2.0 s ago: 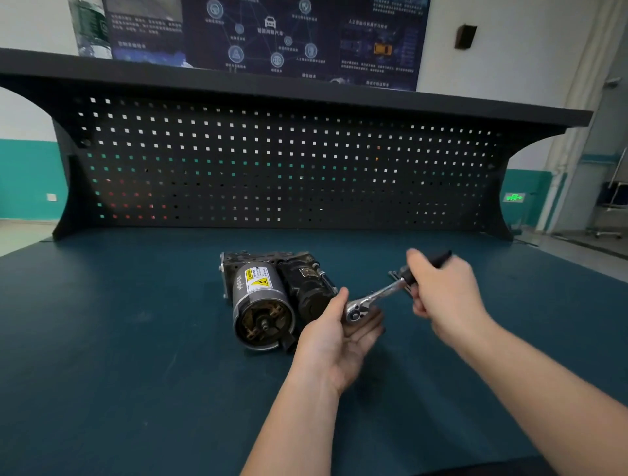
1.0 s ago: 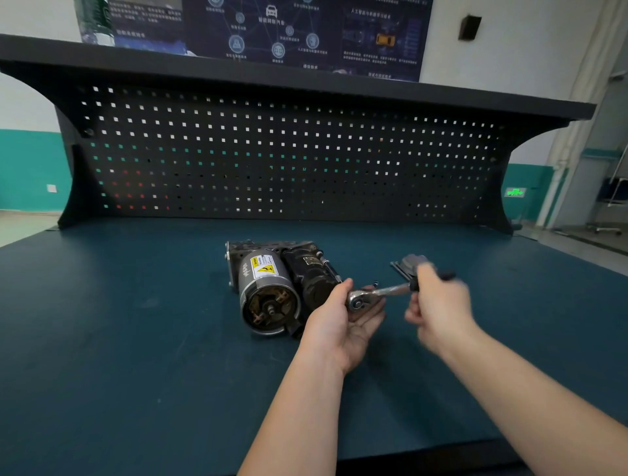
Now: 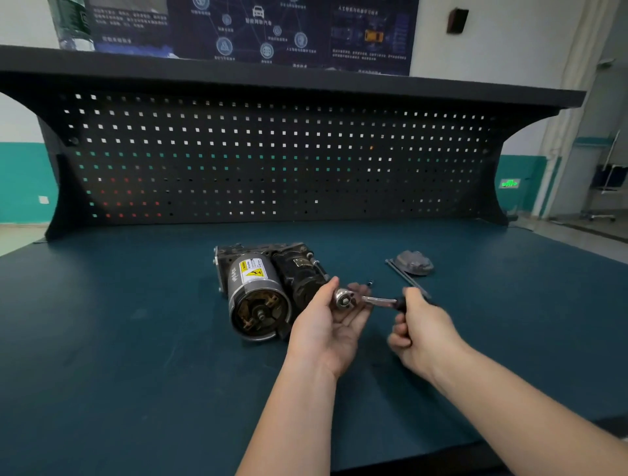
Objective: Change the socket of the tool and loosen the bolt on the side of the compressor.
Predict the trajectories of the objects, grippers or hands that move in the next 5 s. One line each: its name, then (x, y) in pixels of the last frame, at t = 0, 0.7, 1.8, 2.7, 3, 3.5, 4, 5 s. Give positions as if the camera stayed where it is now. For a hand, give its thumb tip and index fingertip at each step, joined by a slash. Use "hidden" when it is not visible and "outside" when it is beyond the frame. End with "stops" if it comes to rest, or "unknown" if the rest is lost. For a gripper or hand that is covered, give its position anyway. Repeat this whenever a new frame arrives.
ratchet wrench with black handle: (387, 302) (386, 273) (383, 266) (385, 274) (385, 301) (384, 298) (383, 274) (384, 268)
right hand: (403, 286)/(398, 300) (404, 242)/(407, 262) (395, 224)/(399, 247) (401, 237)/(400, 260) (399, 282)/(399, 297) (398, 281)/(398, 296) (398, 241)/(403, 260) (392, 233)/(398, 257)

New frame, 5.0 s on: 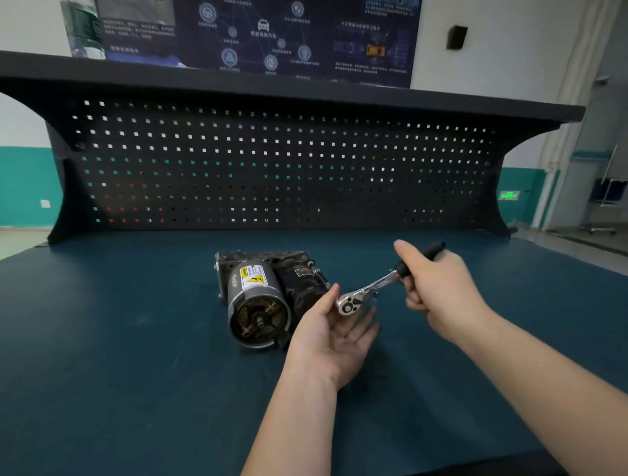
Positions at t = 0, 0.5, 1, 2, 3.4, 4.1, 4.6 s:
ratchet wrench with black handle: (391, 277) (399, 302) (390, 278) (381, 320) (390, 300) (378, 320) (379, 315)
left hand: (351, 285)/(363, 298) (364, 294)/(366, 305) (358, 288)/(361, 298) (350, 289)/(355, 300) (348, 292)/(353, 301) (349, 293)/(355, 300) (345, 290)/(353, 300)
right hand: (399, 242)/(406, 266) (410, 271)/(407, 293) (396, 243)/(408, 263) (392, 301)/(397, 317) (402, 278)/(404, 295) (392, 305)/(393, 319) (396, 301)/(398, 313)

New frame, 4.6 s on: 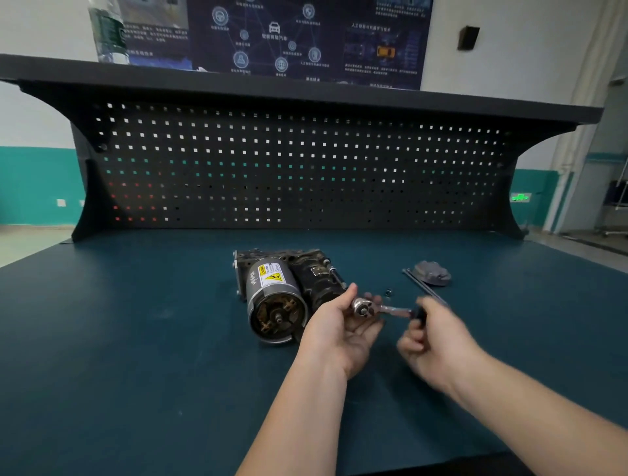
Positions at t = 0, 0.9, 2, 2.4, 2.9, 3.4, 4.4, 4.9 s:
ratchet wrench with black handle: (396, 312) (406, 272) (394, 318) (406, 279) (400, 276) (394, 265) (392, 268) (399, 282)
left hand: (364, 287)/(371, 298) (359, 295)/(376, 280) (345, 299)/(355, 294) (345, 299)/(357, 299) (342, 295)/(359, 292) (343, 299)/(357, 297) (345, 299)/(362, 289) (342, 296)/(356, 293)
right hand: (413, 299)/(416, 310) (409, 237)/(418, 256) (409, 303)/(410, 315) (415, 244)/(423, 258) (408, 241)/(418, 259) (391, 227)/(409, 243) (391, 231)/(404, 246) (409, 251)/(413, 269)

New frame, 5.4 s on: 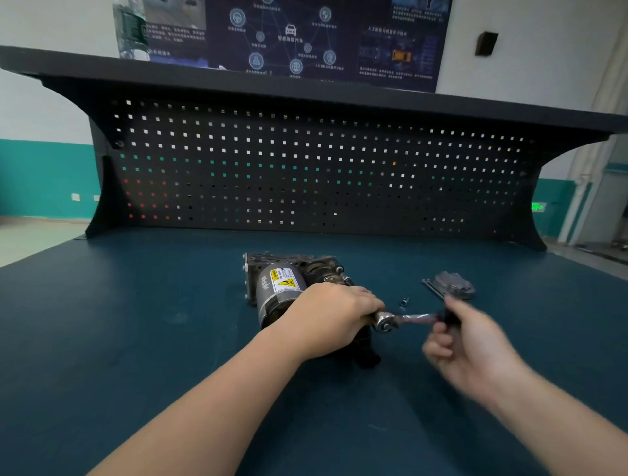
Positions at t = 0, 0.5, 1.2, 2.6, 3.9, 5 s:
ratchet wrench with black handle: (420, 319) (416, 334) (429, 294) (415, 276) (414, 327) (372, 243)
left hand: (367, 310)/(385, 304) (365, 310)/(383, 306) (371, 313)/(391, 302) (362, 308)/(378, 305) (367, 317)/(380, 311) (348, 265)/(335, 250)
right hand: (440, 295)/(441, 314) (433, 318)/(435, 331) (441, 257)/(448, 278) (412, 238)/(424, 255) (431, 310)/(428, 324) (380, 214)/(376, 239)

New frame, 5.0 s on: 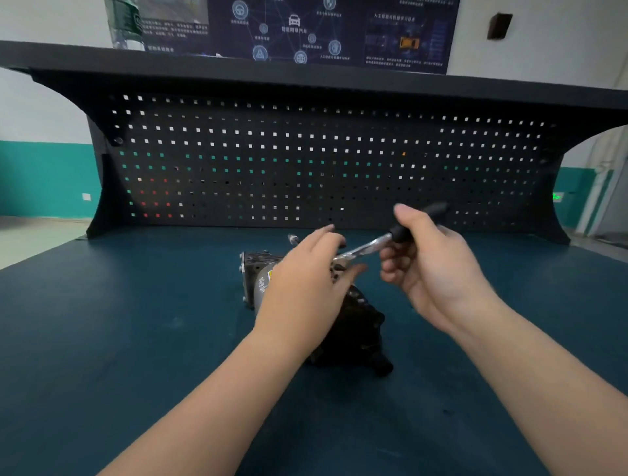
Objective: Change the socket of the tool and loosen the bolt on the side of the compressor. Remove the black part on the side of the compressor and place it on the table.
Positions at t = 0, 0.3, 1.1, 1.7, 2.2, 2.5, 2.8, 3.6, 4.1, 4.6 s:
ratchet wrench with black handle: (383, 241) (304, 229) (308, 245) (309, 247) (309, 248) (310, 248) (307, 247) (308, 250) (367, 262) (414, 383)
black cylindrical compressor part: (353, 322) (353, 322) (353, 322) (353, 322) (351, 307) (349, 307) (404, 273) (442, 316) (423, 326) (425, 317)
left hand: (356, 266)/(341, 250) (309, 236)/(287, 270) (296, 256)/(286, 279) (300, 258)/(292, 277) (299, 259)/(295, 278) (298, 259)/(293, 278) (296, 261)/(289, 278) (299, 261)/(289, 280) (360, 258)/(334, 289) (411, 368)/(398, 341)
right hand: (391, 208)/(387, 236) (350, 217)/(360, 244) (357, 270)/(376, 287) (440, 303)/(451, 308) (339, 270)/(347, 281) (318, 295)/(330, 306) (387, 246)/(375, 261) (436, 301)/(407, 316) (416, 311)/(394, 331) (425, 300)/(405, 322)

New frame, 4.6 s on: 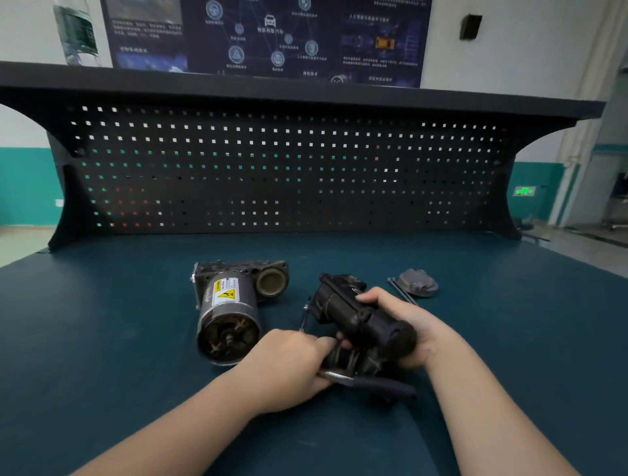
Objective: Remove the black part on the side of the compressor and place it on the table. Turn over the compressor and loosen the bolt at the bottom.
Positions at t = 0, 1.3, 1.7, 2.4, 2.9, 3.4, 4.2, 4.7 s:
ratchet wrench with black handle: (343, 379) (326, 325) (329, 330) (325, 338) (325, 339) (327, 345) (341, 298) (355, 326)
black cylindrical compressor part: (359, 318) (348, 265) (351, 260) stops
metal coil spring: (347, 359) (347, 359) (330, 312) (376, 257) stops
left hand: (340, 366)/(333, 342) (307, 321)/(303, 330) (305, 325)/(312, 328) (315, 321)/(310, 328) (313, 323)/(307, 333) (308, 341)/(305, 340) (256, 284)/(233, 305) (254, 283)/(240, 300)
right hand: (351, 304)/(339, 324) (323, 237)/(329, 240) (322, 327)/(317, 316) (372, 260)/(385, 263) (383, 263)/(386, 264) (370, 236)/(373, 241) (324, 299)/(341, 315) (342, 317)/(341, 307)

